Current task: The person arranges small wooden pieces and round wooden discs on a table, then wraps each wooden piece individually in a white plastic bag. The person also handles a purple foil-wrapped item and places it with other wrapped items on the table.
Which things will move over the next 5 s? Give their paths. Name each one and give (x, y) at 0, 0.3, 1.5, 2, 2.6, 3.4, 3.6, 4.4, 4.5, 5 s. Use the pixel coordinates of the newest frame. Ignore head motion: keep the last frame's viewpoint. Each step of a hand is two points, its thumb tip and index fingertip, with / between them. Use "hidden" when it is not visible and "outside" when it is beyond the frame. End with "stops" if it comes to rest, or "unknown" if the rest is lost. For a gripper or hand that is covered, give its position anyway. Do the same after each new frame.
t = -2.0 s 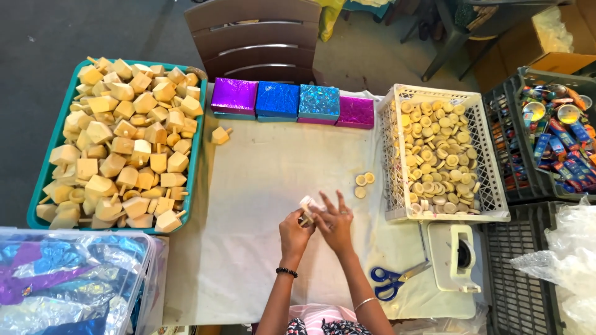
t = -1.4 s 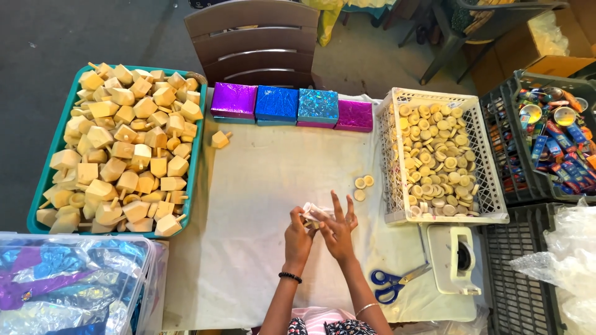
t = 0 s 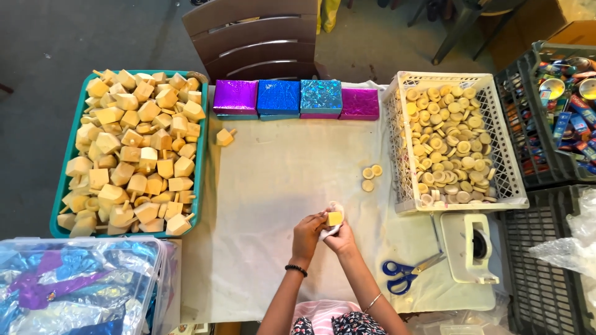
white cloth: (332, 226) (312, 223) (333, 225) (332, 225) (333, 221) (324, 217) (324, 224) (363, 227) (353, 231) (341, 217)
wooden spinning top: (334, 219) (313, 201) (228, 147) (229, 144) (234, 142) stops
round wooden disc: (368, 173) (368, 173) (368, 173) (368, 173) (368, 173) (317, 207) (324, 219) (353, 233) (354, 235) (327, 221)
left hand: (326, 223)/(326, 214) (304, 208)/(304, 201) (221, 155)/(220, 153) (223, 153)/(222, 152) (335, 166)/(338, 161) (316, 205)/(312, 201) (323, 219)/(321, 213) (349, 236)/(348, 229) (351, 237)/(350, 230) (326, 220)/(324, 218)
right hand: (337, 212)/(332, 207) (322, 213)/(315, 209) (340, 220)/(338, 211) (339, 220)/(338, 212) (339, 215)/(336, 209) (332, 212)/(327, 207) (328, 218)/(329, 210) (354, 230)/(355, 221) (354, 231)/(355, 222) (330, 220)/(332, 212)

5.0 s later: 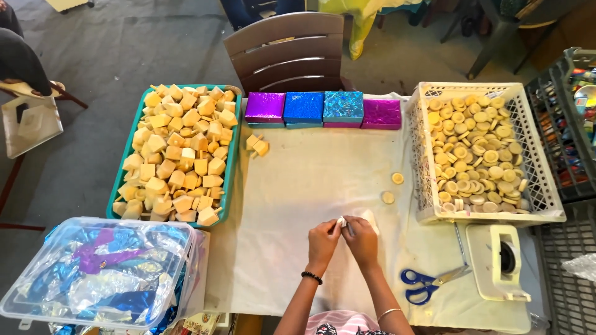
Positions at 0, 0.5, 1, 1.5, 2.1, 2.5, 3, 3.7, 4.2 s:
white cloth: (356, 221) (326, 238) (331, 236) (331, 237) (363, 236) (341, 229) (332, 226) (328, 224) (327, 223)
round wooden disc: (340, 222) (297, 194) (266, 178) stops
round wooden disc: (397, 178) (397, 178) (397, 178) (397, 178) (382, 187) (336, 213) (329, 228) (324, 221) (322, 220)
left hand: (341, 223)/(339, 221) (294, 196)/(293, 200) (260, 180)/(259, 181) (313, 172)/(314, 168) (379, 189)/(380, 184) (337, 217)/(335, 212) (329, 229)/(329, 223) (324, 225)/(322, 219) (319, 225)/(318, 219)
right hand: (345, 224)/(348, 216) (334, 227)/(332, 225) (344, 223)/(341, 222) (342, 224)/(339, 222) (371, 228)/(367, 225) (345, 218)/(350, 209) (335, 226)/(334, 218) (330, 220)/(331, 211) (331, 221)/(333, 214)

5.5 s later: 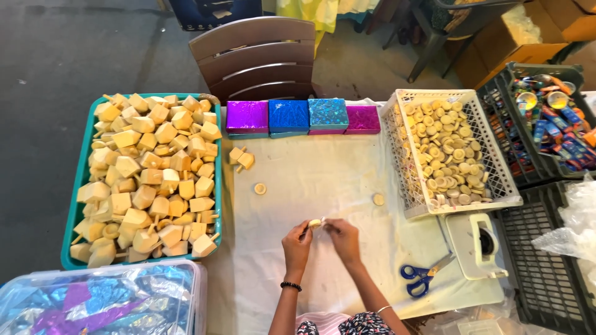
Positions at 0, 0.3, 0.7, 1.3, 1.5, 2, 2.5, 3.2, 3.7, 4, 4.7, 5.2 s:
white cloth: (324, 225) (313, 225) (323, 212) (324, 235) (363, 212) (351, 212) (330, 244) (378, 241) (344, 240) (323, 240) (333, 232) (345, 241)
round wooden disc: (315, 223) (309, 228) (323, 235) (297, 220) (259, 204) (250, 205) stops
round wooden disc: (378, 199) (378, 199) (378, 199) (378, 199) (378, 199) (355, 206) (321, 234) (347, 240) (340, 242) (322, 243) (336, 237) (359, 232)
left hand: (311, 228)/(310, 221) (310, 225)/(313, 220) (322, 231)/(327, 228) (291, 219)/(294, 218) (256, 206)/(256, 202) (280, 206)/(278, 201) (315, 234)/(318, 230) (334, 239)/(336, 226) (341, 246)/(339, 235) (320, 245)/(323, 234) (332, 237)/(331, 230) (349, 236)/(351, 227)
right hand: (328, 225)/(328, 218) (325, 231)/(313, 221) (325, 218)/(321, 214) (331, 226)/(329, 225) (362, 206)/(374, 194) (351, 208)/(353, 205) (328, 229)/(325, 226) (383, 228)/(385, 224) (348, 240)/(349, 233) (328, 243)/(326, 234) (338, 241)/(339, 234) (350, 235)/(344, 236)

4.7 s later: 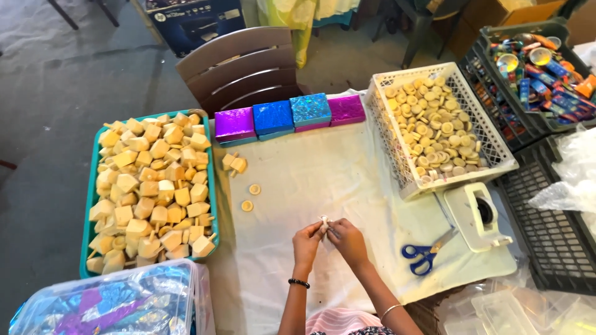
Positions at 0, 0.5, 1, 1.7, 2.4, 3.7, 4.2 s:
white cloth: (324, 223) (339, 231) (351, 218) (373, 228) (418, 210) (360, 211) (388, 215)
round wooden disc: (323, 226) (343, 218) (361, 219) (292, 227) (241, 212) stops
left hand: (324, 228)/(323, 222) (338, 224)/(338, 215) (348, 227)/(345, 220) (284, 230)/(282, 227) (256, 245)/(259, 242) outside outside
right hand: (330, 231)/(330, 224) (343, 225)/(338, 227) (354, 224)/(355, 216) (377, 223)/(374, 222) (409, 201)/(419, 201) (349, 210)/(356, 204) (378, 224)/(391, 218)

